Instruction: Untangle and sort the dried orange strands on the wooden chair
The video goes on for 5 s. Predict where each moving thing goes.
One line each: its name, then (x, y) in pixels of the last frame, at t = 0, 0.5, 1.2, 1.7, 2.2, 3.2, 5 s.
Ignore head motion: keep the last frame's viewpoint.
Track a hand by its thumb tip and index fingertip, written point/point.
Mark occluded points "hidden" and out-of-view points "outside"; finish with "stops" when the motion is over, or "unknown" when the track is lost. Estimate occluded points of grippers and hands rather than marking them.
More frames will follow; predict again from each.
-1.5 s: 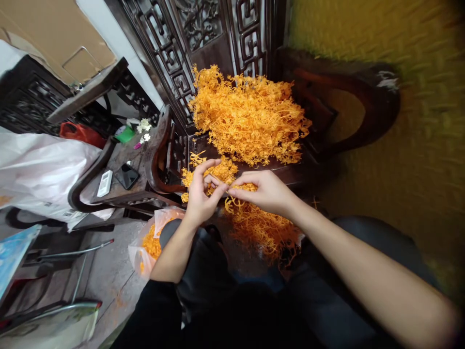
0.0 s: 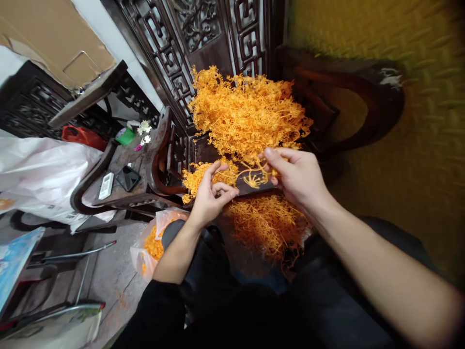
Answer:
small orange branching sprig: (251, 176) (231, 186) (204, 156) (217, 181) (227, 187) (277, 251) hidden
handful of small orange bits: (276, 174) (258, 183) (278, 172) (247, 190) (255, 197) (314, 163) hidden
left hand: (240, 195)/(224, 162) (240, 189)/(222, 164) (232, 189)/(227, 160) (237, 180)/(208, 152) (245, 199)/(231, 154) (264, 250)/(288, 234) (261, 250)/(263, 248)
right hand: (257, 155)/(256, 168) (245, 168)/(242, 180) (256, 166)/(251, 170) (232, 192)/(231, 191) (239, 197)/(230, 193) (301, 150)/(309, 149) (193, 186)/(193, 173)

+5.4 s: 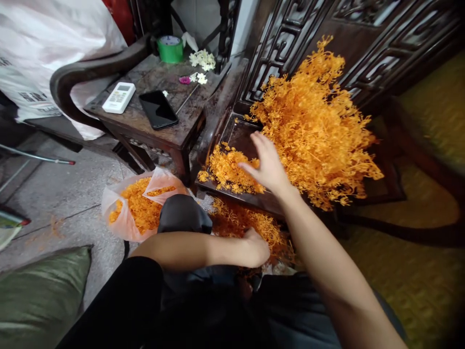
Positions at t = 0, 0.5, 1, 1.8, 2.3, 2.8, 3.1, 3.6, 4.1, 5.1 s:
long tangled orange sprig: hidden hidden hidden outside outside hidden outside (329, 245) (301, 239) (326, 255)
left hand: (255, 259)/(258, 258) (259, 252)/(263, 250) (264, 244)/(266, 243) (321, 203)/(330, 186) (352, 160)/(348, 120) (354, 122)/(347, 102) outside/(464, 136) (356, 220)/(334, 210) (333, 219)/(313, 222) (353, 223)/(332, 200)
right hand: (246, 162)/(255, 134) (341, 150)/(341, 144) (387, 135)/(386, 116) outside unknown

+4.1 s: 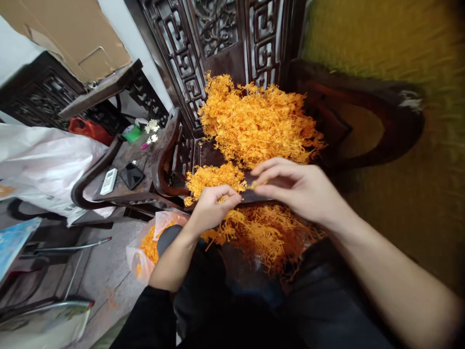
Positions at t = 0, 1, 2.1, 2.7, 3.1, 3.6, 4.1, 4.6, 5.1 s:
long tangled orange sprig: (229, 223) (245, 227) (248, 204) (241, 199) (238, 206) (238, 217) (228, 194) (237, 210) (243, 201)
left hand: (242, 197)/(237, 206) (240, 196)/(234, 184) (252, 206)/(258, 186) (242, 189)/(238, 189) (246, 194)/(240, 198) (247, 198)/(239, 202) (221, 175)/(221, 178) (228, 177)/(221, 181) (236, 182)/(229, 183)
right hand: (257, 186)/(260, 183) (238, 200)/(248, 206) (250, 195)/(262, 204) (245, 194)/(248, 195) (240, 200)/(238, 183) (245, 209)/(250, 208) (260, 175)/(253, 175) (280, 151)/(277, 166) (276, 161)/(251, 180)

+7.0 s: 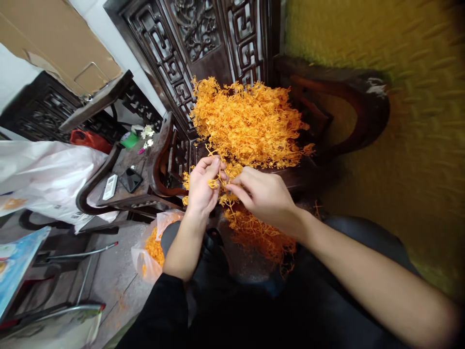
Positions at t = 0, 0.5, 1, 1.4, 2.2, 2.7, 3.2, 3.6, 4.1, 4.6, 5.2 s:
long tangled orange sprig: (226, 196) (217, 190) (224, 194) (214, 189) (236, 168) (225, 155) (279, 259) (263, 196) (239, 202) (230, 194) (222, 193)
left hand: (220, 157)/(217, 161) (212, 155)/(209, 162) (198, 152)/(195, 160) (185, 153)/(185, 158) (221, 162)/(222, 165) (209, 156)/(210, 165) (223, 227)/(222, 218) (240, 237)/(283, 236) (250, 184)/(244, 187) (232, 170)/(235, 174) (231, 173)/(232, 171)
right hand: (227, 188)/(231, 187) (230, 193)/(241, 201) unknown

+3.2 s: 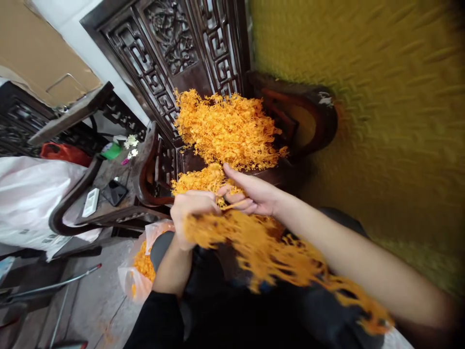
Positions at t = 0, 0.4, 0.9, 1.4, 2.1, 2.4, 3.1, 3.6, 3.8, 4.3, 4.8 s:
long tangled orange sprig: (265, 250) (247, 195) (227, 203) (218, 197) (211, 197) (223, 201) (213, 191) (215, 193) (219, 193) (211, 191) (224, 190)
left hand: (213, 227)/(212, 220) (230, 236)/(267, 230) (235, 185)/(230, 189) (218, 174)/(221, 178) (218, 177)/(218, 175) (218, 188)/(225, 180) (213, 172)/(205, 170) (210, 167)/(214, 176) (221, 176)/(222, 195) (200, 166)/(203, 170) (217, 183)/(223, 177)
right hand: (222, 165)/(226, 193) (240, 155)/(258, 167) (222, 173)/(221, 167) (218, 181)/(218, 185) (221, 199)/(212, 206) (219, 188)/(213, 175) (230, 170)/(223, 167) (229, 171)/(225, 171) (225, 171)/(218, 172) (217, 189)/(225, 199) (216, 182)/(220, 187)

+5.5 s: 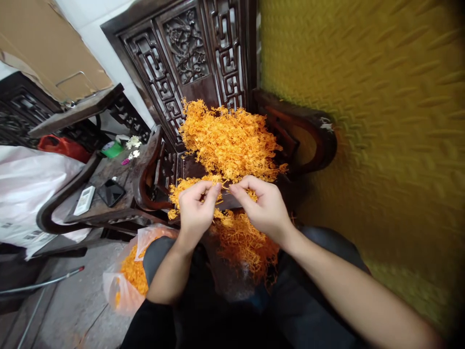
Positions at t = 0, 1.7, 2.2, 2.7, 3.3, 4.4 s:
long tangled orange sprig: (225, 204) (246, 249) (250, 285) (235, 242) (221, 202) (214, 197)
left hand: (218, 183)/(217, 193) (242, 240)/(241, 236) (260, 253)/(262, 248) (255, 276)/(258, 241) (219, 191)/(218, 189) (203, 192)/(201, 187)
right hand: (229, 188)/(233, 197) (213, 201)/(206, 229) (234, 227)/(231, 230) (215, 210)/(218, 207) (216, 226)/(225, 228) (282, 147)/(284, 160)

